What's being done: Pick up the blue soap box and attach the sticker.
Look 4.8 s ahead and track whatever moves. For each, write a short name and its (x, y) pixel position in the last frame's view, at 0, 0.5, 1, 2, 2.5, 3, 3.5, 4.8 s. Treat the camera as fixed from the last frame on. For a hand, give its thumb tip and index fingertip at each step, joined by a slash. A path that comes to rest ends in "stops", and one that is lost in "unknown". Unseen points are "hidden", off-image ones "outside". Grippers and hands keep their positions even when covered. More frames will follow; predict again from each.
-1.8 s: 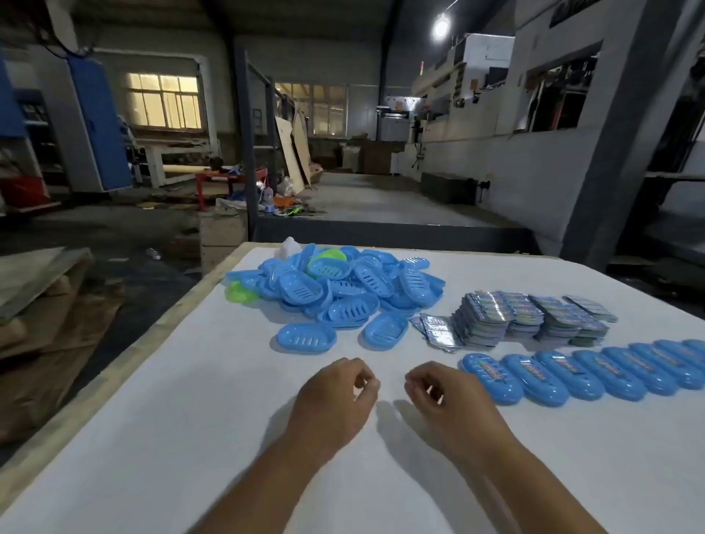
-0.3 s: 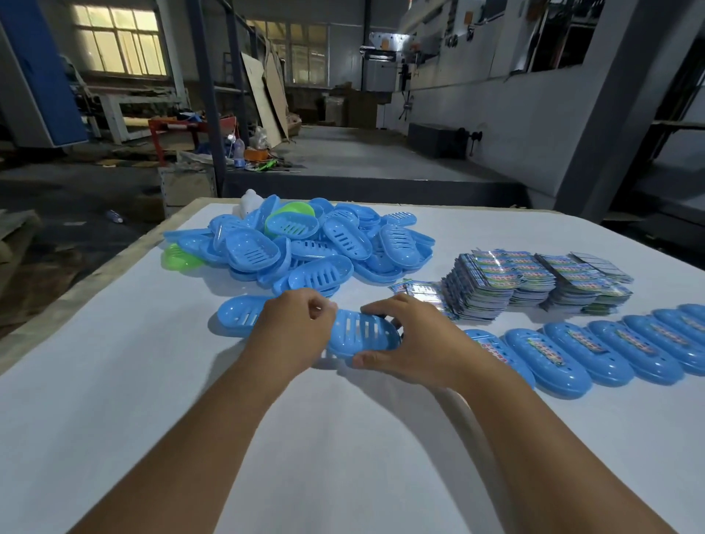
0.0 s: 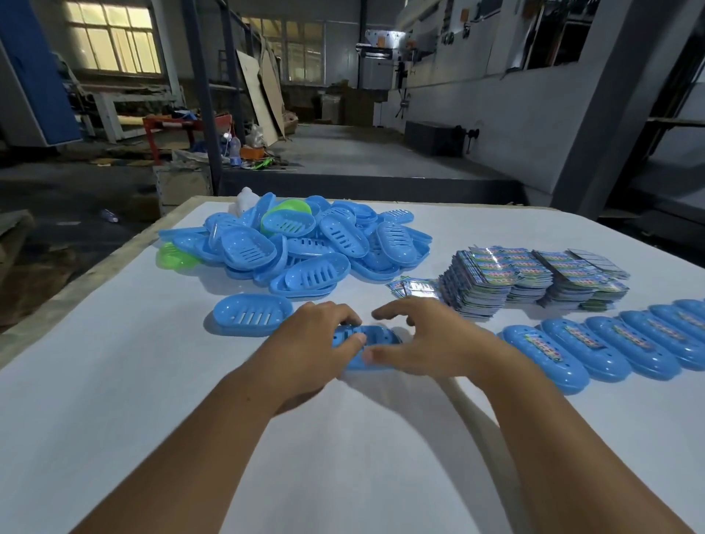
colorful sticker sheet: (420, 288) (418, 294) (346, 300) (370, 325) (374, 330) (334, 315) (328, 323) (217, 377)
left hand: (362, 331)/(361, 324) (359, 321)/(352, 313) (333, 280)/(329, 308) (342, 289)/(345, 303) (356, 295)/(356, 307) (313, 275)/(319, 288) (318, 279)/(320, 287) (259, 299)/(249, 301)
right hand: (362, 352)/(371, 314) (434, 309)/(443, 318) (342, 324)/(350, 321) (374, 293)/(379, 299) (377, 300)/(375, 313) (394, 291)/(403, 310) (394, 283)/(393, 296) (388, 297)/(391, 316)

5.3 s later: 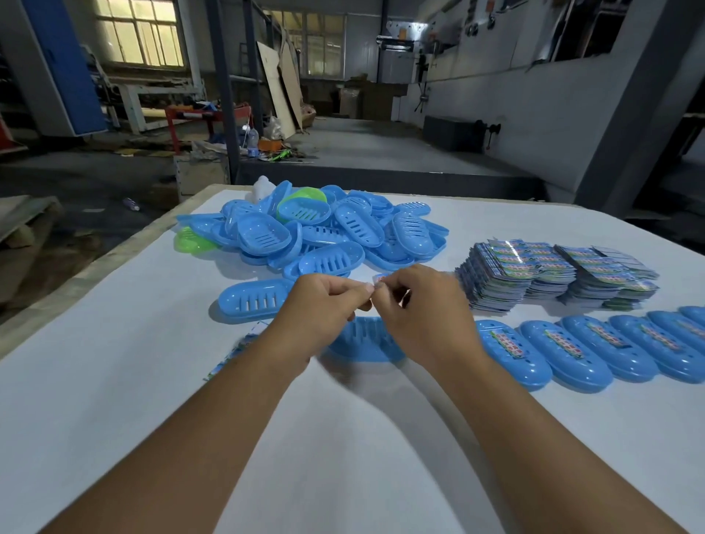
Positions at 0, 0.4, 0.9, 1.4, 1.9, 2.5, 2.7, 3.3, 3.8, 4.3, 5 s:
blue slotted soap box: (365, 339) (365, 339) (365, 339) (365, 339) (365, 339) (368, 341) (366, 340) (451, 365) (501, 356) hidden hidden
blue slotted soap box: (257, 298) (257, 298) (257, 298) (257, 298) (257, 298) (257, 298) (257, 298) (257, 298) (257, 298) (291, 302) (325, 305)
small colorful sticker: (372, 285) (374, 288) (374, 304) (371, 325) (371, 327) (370, 326) (364, 327) hidden hidden hidden hidden
left hand: (370, 283)/(376, 298) (362, 284)/(358, 304) (358, 299)/(348, 315) (361, 320)/(358, 326) (361, 322)/(345, 331) (366, 314)/(337, 314) (340, 295)/(328, 303) (334, 291)/(326, 298) (334, 295)/(328, 301) (298, 298)/(288, 285) (337, 272)/(346, 272)
right hand: (378, 280)/(379, 297) (395, 278)/(397, 294) (390, 301)/(404, 316) (377, 319)/(400, 338) (373, 324)/(397, 337) (372, 321)/(403, 320) (369, 315)/(374, 294) (416, 349)/(458, 342) (483, 333)/(477, 310) (391, 327)/(380, 305) (353, 308)/(358, 267)

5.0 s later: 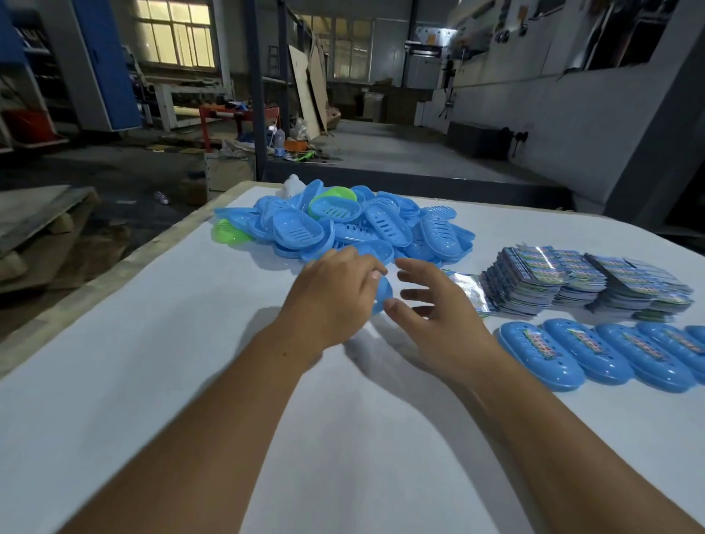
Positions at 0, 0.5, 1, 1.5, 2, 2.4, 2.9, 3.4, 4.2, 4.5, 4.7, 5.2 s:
blue slotted soap box: (369, 293) (388, 314) (388, 325) stops
colorful sticker sheet: (293, 336) (293, 336) (293, 336) (296, 344) (299, 350) (362, 299) (396, 290) (407, 297) (403, 304) (395, 300) (382, 298) (360, 303)
small colorful sticker: hidden hidden hidden hidden hidden (356, 284) (386, 275) (392, 280) (390, 286) (388, 282) (394, 286) (402, 289)
left hand: (372, 267)/(379, 268) (404, 340)/(402, 287) (403, 343)/(397, 303) (330, 293)/(319, 287) (319, 317)/(314, 288) (364, 256)/(355, 241) (360, 272)/(362, 253) (377, 281)/(372, 256) (379, 280)/(389, 276) (369, 284)/(385, 268) (355, 276)/(378, 260) (337, 280)/(361, 267)
right hand: (386, 302)/(392, 263) (412, 293)/(405, 302) (449, 293)/(456, 287) (459, 304)/(468, 317) (431, 289)/(433, 280) (371, 282)/(373, 280) (400, 276)/(403, 270) (394, 280)/(401, 293) (400, 283)/(396, 309) (409, 283)/(401, 306) (415, 287)/(414, 312) (427, 281)/(423, 296)

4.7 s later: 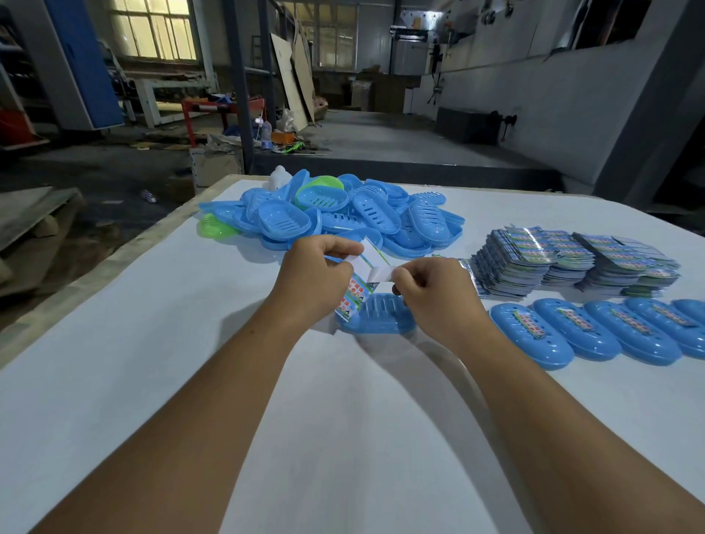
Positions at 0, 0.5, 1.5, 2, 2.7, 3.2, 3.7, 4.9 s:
blue slotted soap box: (377, 314) (377, 314) (377, 314) (377, 314) (377, 314) (376, 315) (379, 315) (518, 340)
colorful sticker sheet: (358, 281) (339, 288) hidden hidden hidden hidden hidden hidden
small colorful sticker: (382, 273) (391, 275) (387, 270) (389, 268) (376, 301) (378, 303) (379, 301) hidden
left hand: (342, 265)/(364, 247) (324, 269)/(348, 255) (386, 266)/(387, 276) (378, 265)/(377, 274) (372, 302)/(352, 309) (366, 303)/(341, 318) (373, 289)/(345, 288) (344, 280)/(339, 287)
right hand: (403, 273)/(403, 298) (415, 267)/(412, 282) (392, 269)/(399, 289) (403, 264)/(408, 286) (386, 295)/(404, 316) (385, 299)/(404, 317) (377, 297)/(408, 298) (494, 320)/(485, 289)

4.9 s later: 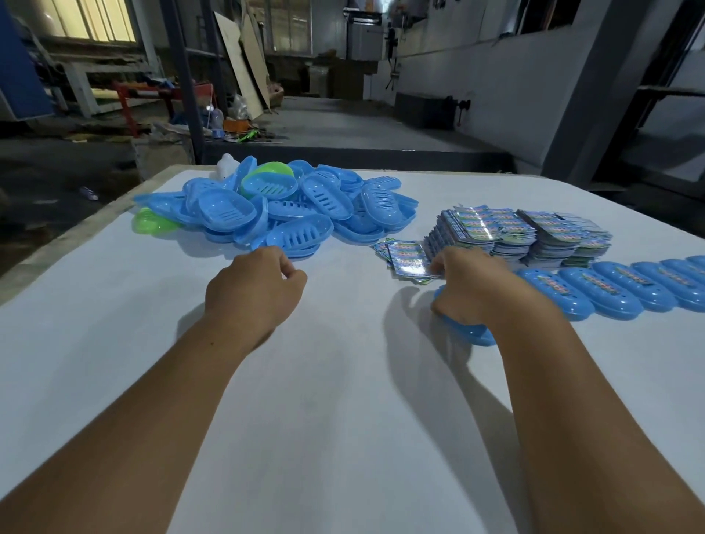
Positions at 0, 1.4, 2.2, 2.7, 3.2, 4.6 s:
blue slotted soap box: (300, 232) (289, 237) (317, 279) (329, 292) stops
colorful sticker sheet: hidden hidden hidden (256, 294) (231, 299) (334, 256)
left hand: (291, 270)/(286, 277) (291, 240)/(296, 234) (300, 235)/(306, 240) (263, 301)/(236, 289) (215, 278)/(209, 262) (304, 257)/(286, 249)
right hand: (443, 299)/(435, 270) (360, 269)/(359, 261) (325, 300)/(323, 251) (337, 301)/(336, 269) (336, 301)/(336, 269) (349, 259)/(353, 238)

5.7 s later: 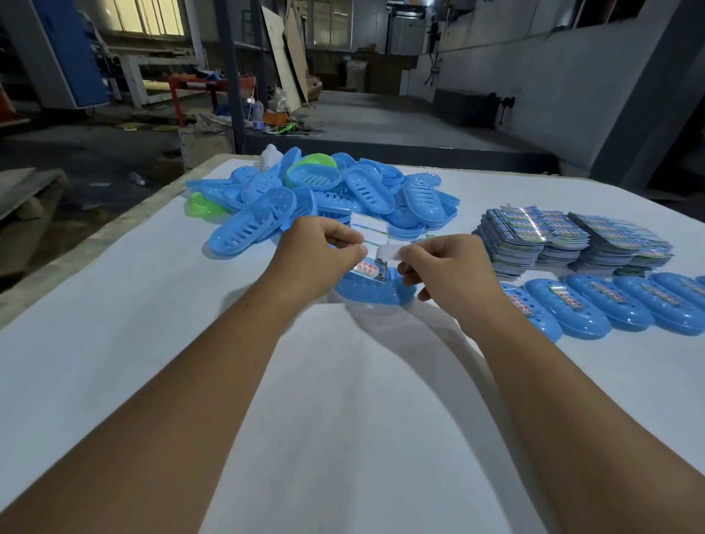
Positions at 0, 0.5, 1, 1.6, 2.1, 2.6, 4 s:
colorful sticker sheet: (368, 249) (346, 264) (309, 285) hidden hidden hidden (280, 278)
small colorful sticker: (390, 252) (390, 257) (389, 255) (387, 255) (386, 251) (386, 252) (377, 274)
left hand: (363, 247)/(362, 243) (333, 263)/(339, 257) (295, 283)/(299, 282) (390, 247)/(386, 254) (386, 248)/(386, 257) (379, 243)/(378, 257) (366, 271)/(347, 285)
right hand: (404, 253)/(399, 267) (408, 258)/(408, 280) (411, 252)/(414, 274) (400, 253)/(407, 271) (386, 249)/(383, 262) (401, 247)/(403, 269) (386, 271)/(398, 288)

